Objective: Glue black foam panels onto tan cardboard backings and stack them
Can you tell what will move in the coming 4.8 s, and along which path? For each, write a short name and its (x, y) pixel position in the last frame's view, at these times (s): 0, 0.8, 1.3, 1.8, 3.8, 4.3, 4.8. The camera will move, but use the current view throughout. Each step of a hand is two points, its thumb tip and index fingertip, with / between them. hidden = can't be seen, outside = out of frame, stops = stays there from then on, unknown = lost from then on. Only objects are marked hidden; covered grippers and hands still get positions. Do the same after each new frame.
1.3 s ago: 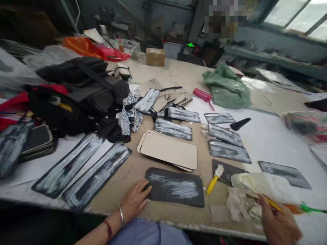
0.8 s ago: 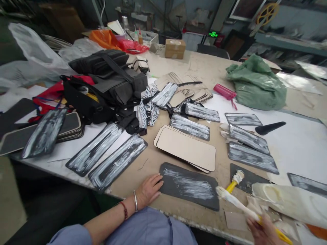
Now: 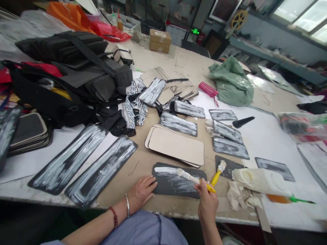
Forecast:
yellow-handled glue brush: (195, 180) (174, 197) (229, 209) (220, 201) hidden hidden (201, 196)
black foam panel: (180, 181) (180, 181) (180, 181) (181, 182) (158, 183) (107, 108) (115, 109)
left hand: (152, 192)/(158, 185) (142, 185)/(153, 184) (149, 188)/(156, 185) (156, 183)/(153, 180) (116, 184)/(116, 184) (90, 129)/(83, 131) (108, 138)/(107, 136)
right hand: (202, 180)/(201, 181) (181, 196)/(180, 195) (234, 209)/(232, 211) (224, 203)/(222, 201) unknown

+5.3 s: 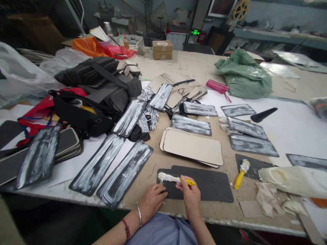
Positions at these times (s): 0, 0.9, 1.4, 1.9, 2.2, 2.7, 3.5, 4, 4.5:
yellow-handled glue brush: (176, 180) (193, 199) (218, 203) (202, 195) (192, 191) (176, 199) (198, 204) (225, 199) (243, 195)
left hand: (162, 199)/(169, 194) (158, 184)/(163, 183) (157, 185)/(163, 184) (157, 184)/(155, 180) (163, 189)/(162, 187) (163, 193)/(165, 191) (166, 192)/(169, 191) (169, 193)/(169, 194) (169, 190)/(167, 192)
right hand: (183, 177)/(183, 178) (200, 197)/(199, 197) (224, 202)/(224, 203) unknown

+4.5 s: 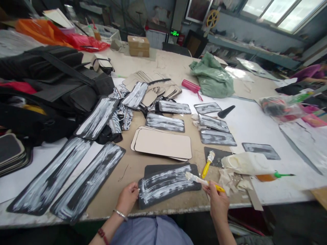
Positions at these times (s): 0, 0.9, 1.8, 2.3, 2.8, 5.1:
yellow-handled glue brush: (205, 182) (216, 187) (162, 202) (170, 207) (166, 185) (242, 166)
left hand: (139, 190)/(138, 192) (140, 186)/(139, 188) (140, 186)/(139, 186) (140, 187)/(140, 186) (141, 186)/(141, 186) (144, 182)/(140, 183)
right hand: (209, 181)/(208, 182) (218, 187)/(218, 188) (172, 203)/(173, 201) (180, 208)/(182, 207) (172, 184)/(173, 184) (240, 164)/(239, 164)

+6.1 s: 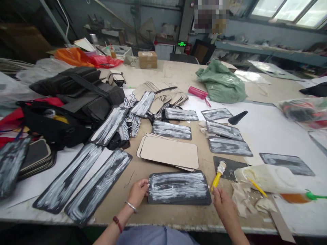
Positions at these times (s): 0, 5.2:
yellow-handled glue brush: (253, 183) (227, 206)
black foam panel: (179, 188) (84, 97)
left hand: (151, 184)/(151, 185) (147, 201)/(152, 196)
right hand: (213, 189)/(211, 193) (234, 208)/(231, 207)

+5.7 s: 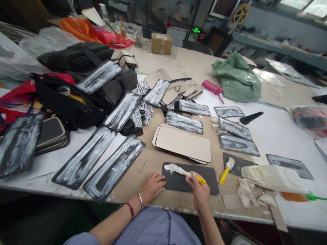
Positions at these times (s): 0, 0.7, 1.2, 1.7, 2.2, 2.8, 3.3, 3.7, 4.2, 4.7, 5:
yellow-handled glue brush: (186, 174) (226, 191) (193, 193) (241, 207) (192, 194) (186, 182) (240, 192) (243, 193) (205, 193) (187, 178) (221, 188)
left hand: (163, 187)/(166, 184) (162, 184)/(166, 183) (155, 183)/(163, 184) (161, 187)/(163, 185) (156, 186)/(163, 184) (161, 188)/(163, 186) (162, 187)/(163, 185) (162, 188)/(163, 185) (161, 188)/(163, 185) (161, 187)/(163, 184) (162, 190)/(164, 185)
right hand: (193, 173)/(191, 173) (229, 193)/(227, 192) (197, 194)/(195, 192) (244, 207)/(241, 206) (195, 194)/(194, 191) (189, 179)/(186, 178) (240, 189)/(237, 188) (242, 192)/(238, 191) (206, 194)/(201, 192) (190, 178)/(187, 177) (222, 187)/(219, 186)

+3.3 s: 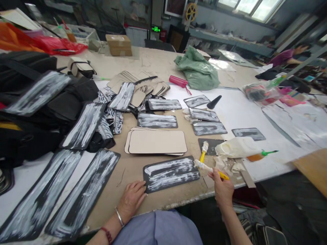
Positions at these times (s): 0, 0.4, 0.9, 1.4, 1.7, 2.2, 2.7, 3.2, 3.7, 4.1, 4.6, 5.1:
yellow-handled glue brush: (211, 170) (211, 171) (179, 183) (162, 175) (196, 172) (216, 168) (229, 170) (261, 160) (241, 150) (232, 154) stops
left hand: (145, 192)/(146, 190) (145, 192)/(147, 189) (144, 193)/(146, 189) (143, 193)/(146, 189) (145, 194)/(147, 189) (147, 195)/(147, 188) (147, 186)/(145, 179) (157, 187)/(158, 180) (154, 187)/(153, 183) (143, 174)/(143, 167) (143, 171)/(146, 166) (145, 171)/(148, 170)
right hand: (213, 167)/(212, 166) (212, 170)/(211, 170) (183, 184)/(181, 182) (167, 173)/(166, 173) (199, 171)/(198, 171) (215, 168)/(211, 169) (231, 169)/(227, 169) (259, 159)/(258, 161) (239, 150)/(236, 152) (234, 162)/(236, 164) (196, 165)/(194, 163) (195, 163)/(195, 162)

